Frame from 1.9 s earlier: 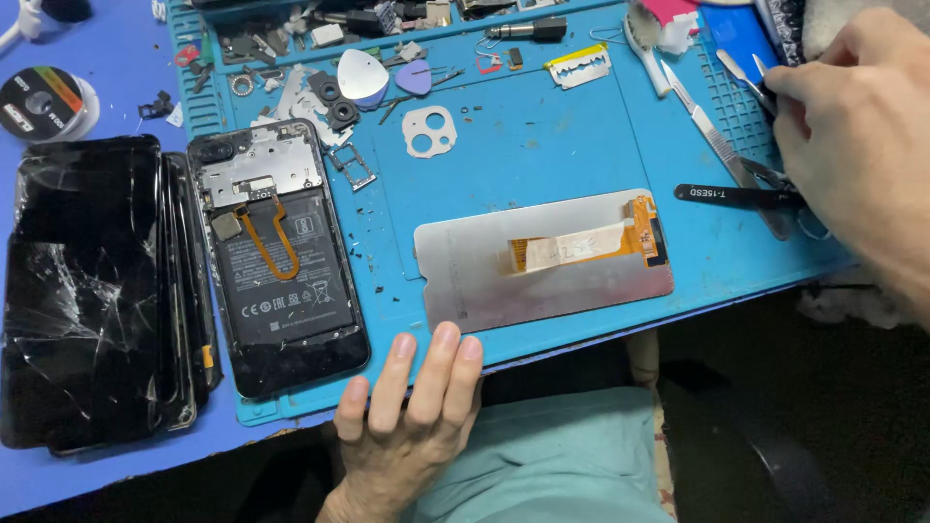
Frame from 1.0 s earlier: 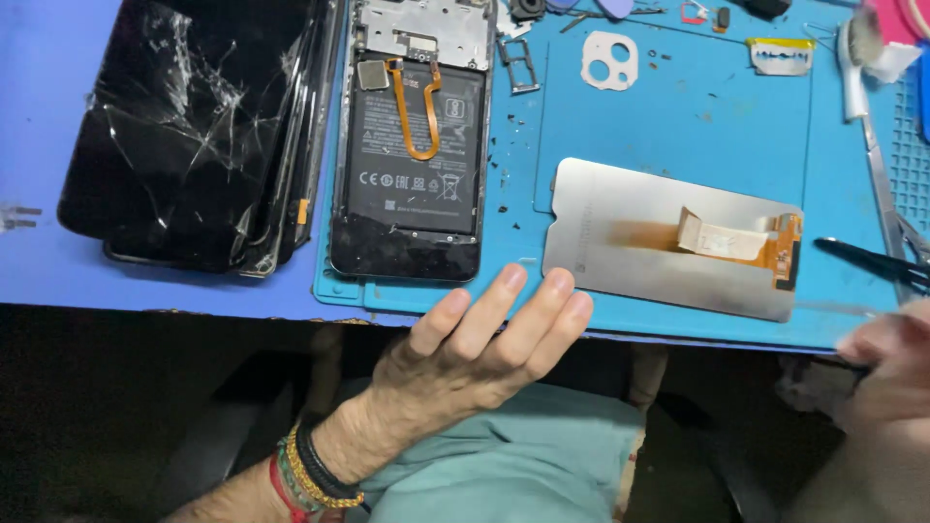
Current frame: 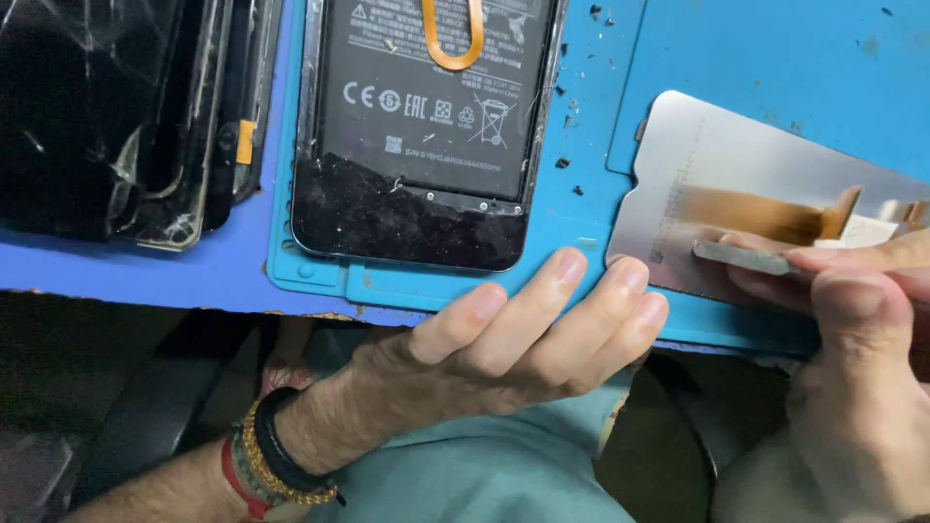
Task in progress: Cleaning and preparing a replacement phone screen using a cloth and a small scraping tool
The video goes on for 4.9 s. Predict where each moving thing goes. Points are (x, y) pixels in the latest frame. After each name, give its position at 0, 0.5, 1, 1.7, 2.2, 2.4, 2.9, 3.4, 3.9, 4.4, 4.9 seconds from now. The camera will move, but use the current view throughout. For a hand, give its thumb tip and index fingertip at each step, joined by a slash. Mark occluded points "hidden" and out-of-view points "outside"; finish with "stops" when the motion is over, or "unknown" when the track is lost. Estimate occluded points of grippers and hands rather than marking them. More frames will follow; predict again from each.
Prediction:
slim metal scraping tool: (811, 270) (800, 272) (804, 270) (866, 303) (894, 308) (877, 308) (907, 314) (902, 319) (904, 322) (911, 309) (885, 311)
left hand: (650, 332)/(652, 291) (651, 331)/(648, 294) (653, 330)/(653, 294) (648, 327)/(655, 293) (647, 327)/(661, 294) (646, 326)/(658, 293) (647, 321)/(667, 294) stops
right hand: (853, 268)/(827, 265) (833, 259)/(787, 250) (839, 254)/(766, 249) (830, 256)/(792, 241) (831, 249)/(776, 242) (812, 242)/(789, 254) (838, 243)/(828, 274) (840, 244)/(827, 272) (828, 234)/(852, 274) (834, 221)/(860, 274) (825, 203)/(838, 272)

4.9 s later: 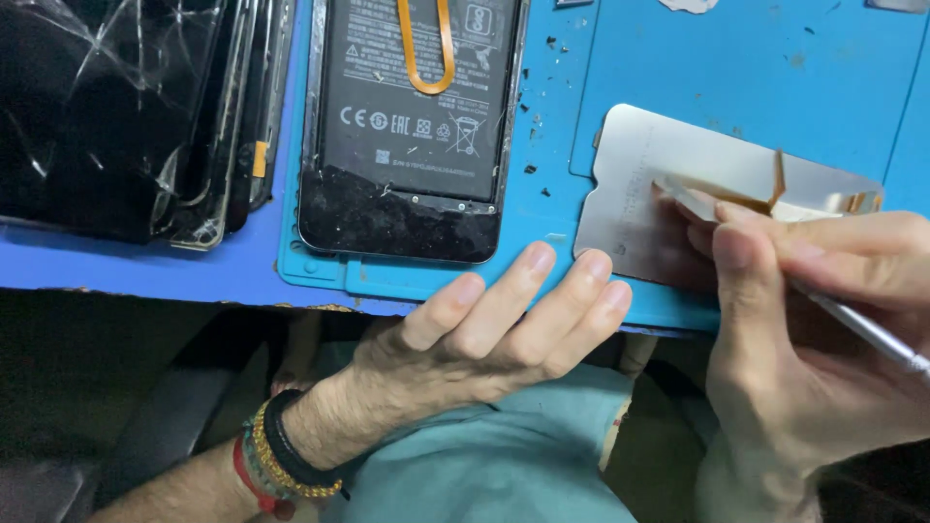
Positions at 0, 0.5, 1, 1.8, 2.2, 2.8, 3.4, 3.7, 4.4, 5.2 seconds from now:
slim metal scraping tool: (812, 292) (842, 308) (850, 306) outside outside outside outside outside (917, 356) outside
silver-backed phone screen with orange flex cable: (727, 206) (727, 206) (727, 206) (727, 206) (740, 227) (726, 193) (722, 244) (688, 272) (688, 266) (722, 263)
black tweezers: hidden hidden hidden outside outside outside outside outside (907, 261) outside
left hand: (614, 309)/(628, 286) (611, 311)/(624, 293) (619, 311)/(632, 287) (742, 428)/(784, 408) outside (882, 290)/outside (868, 315)/outside (872, 340)/outside (838, 352)/(922, 143) outside
right hand: (756, 202)/(773, 261) (751, 217)/(781, 273) (763, 216)/(788, 264) outside outside outside outside (924, 271)/outside (836, 265)/(847, 244) (903, 266)/(929, 219)

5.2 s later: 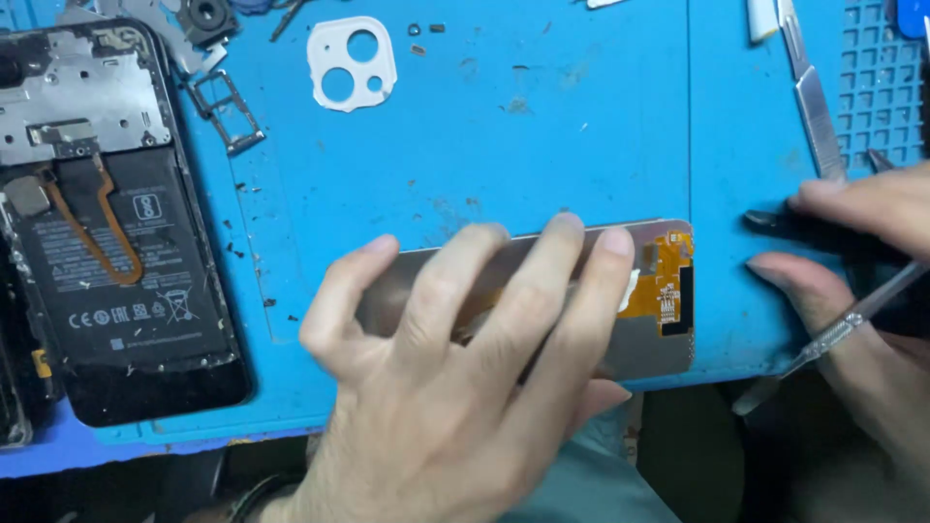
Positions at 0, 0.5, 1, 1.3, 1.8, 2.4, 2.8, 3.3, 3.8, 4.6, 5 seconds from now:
slim metal scraping tool: (889, 291) (881, 246) (873, 200) (843, 215) (820, 234) (823, 227) (802, 217) (814, 226) (775, 228) (769, 226) (754, 222)
silver-backed phone screen with orange flex cable: (520, 312) (539, 363) (530, 334) (529, 328) (539, 339) (545, 333) (536, 329) (534, 333) (533, 336) (529, 322) (528, 322)
black tweezers: (840, 240) (839, 127) stops
left hand: (625, 361)/(604, 235) (638, 382)/(665, 391) (654, 312)/(607, 274) (650, 317)/(595, 279) (671, 316)/(622, 283) (614, 332)/(612, 290) (609, 336)/(634, 295) (580, 336)/(621, 298) (593, 344)/(627, 301) (647, 352)/(630, 311) (658, 353)/(623, 314)

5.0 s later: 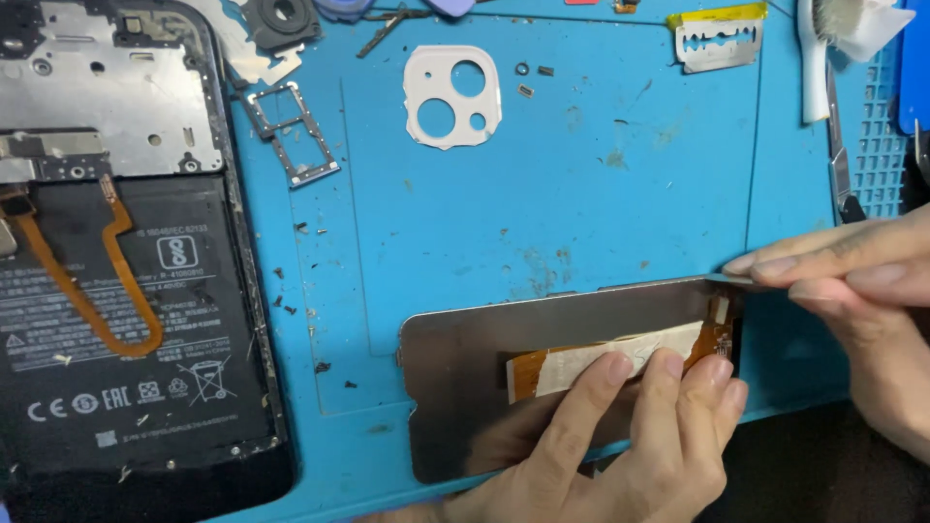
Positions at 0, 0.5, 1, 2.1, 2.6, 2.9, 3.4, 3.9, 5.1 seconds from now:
slim metal scraping tool: (777, 286) (764, 293) (796, 287) (791, 284) (790, 281) (759, 287) (769, 284) (785, 286) (761, 286)
left hand: (737, 419)/(719, 386) (719, 426)/(735, 388) (740, 421)/(720, 387) (728, 419)/(732, 386) (720, 418)/(729, 388) (726, 418)/(724, 388) (684, 403)/(728, 390) (709, 413)/(718, 389) (710, 418)/(715, 393)
right hand: (800, 267)/(761, 276) (808, 274)/(775, 297) (864, 275)/(850, 279) (823, 256)/(775, 267) (817, 255)/(782, 261) (786, 264)/(753, 279) (793, 262)/(758, 276) (830, 273)/(839, 268) (815, 314)/(815, 294)

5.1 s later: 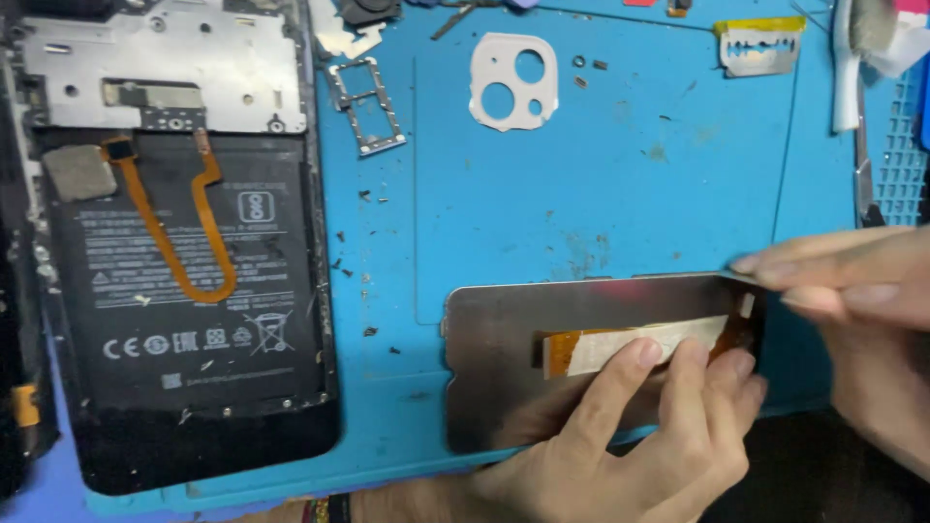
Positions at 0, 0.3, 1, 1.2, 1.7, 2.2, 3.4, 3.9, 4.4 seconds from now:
slim metal scraping tool: (777, 286) (765, 289) (734, 291) (722, 283) (762, 281) (755, 278) (766, 276) (735, 274) (706, 281)
left hand: (730, 402)/(738, 377) (725, 399)/(747, 369) (708, 381)/(720, 364) (716, 396)/(711, 378) (713, 375)/(727, 362) (725, 394)/(708, 378) (695, 383)/(693, 372) (700, 381)/(691, 380) (692, 385)/(681, 376)
right hand: (829, 314)/(831, 294) (799, 269)/(803, 293) (781, 290)/(774, 286) (764, 284)/(798, 281) (785, 251)/(758, 271) (769, 256)/(755, 270) (792, 248)/(766, 269) (781, 260)/(775, 273) (751, 253)/(737, 275)

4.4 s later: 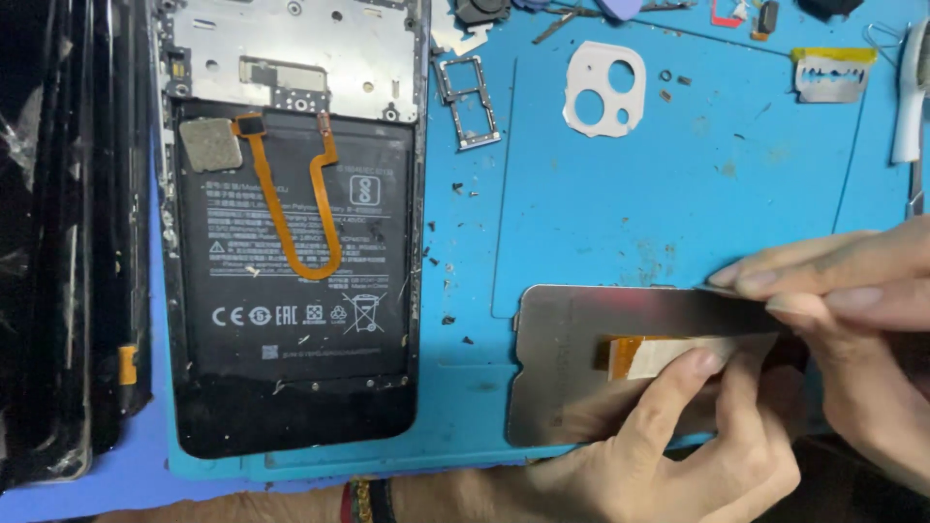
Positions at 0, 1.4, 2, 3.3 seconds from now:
slim metal scraping tool: (759, 301) (787, 298) (787, 297) (767, 294)
left hand: (759, 402)/(747, 391) (763, 400)/(766, 390) (754, 401)/(755, 390) (736, 373)/(763, 388)

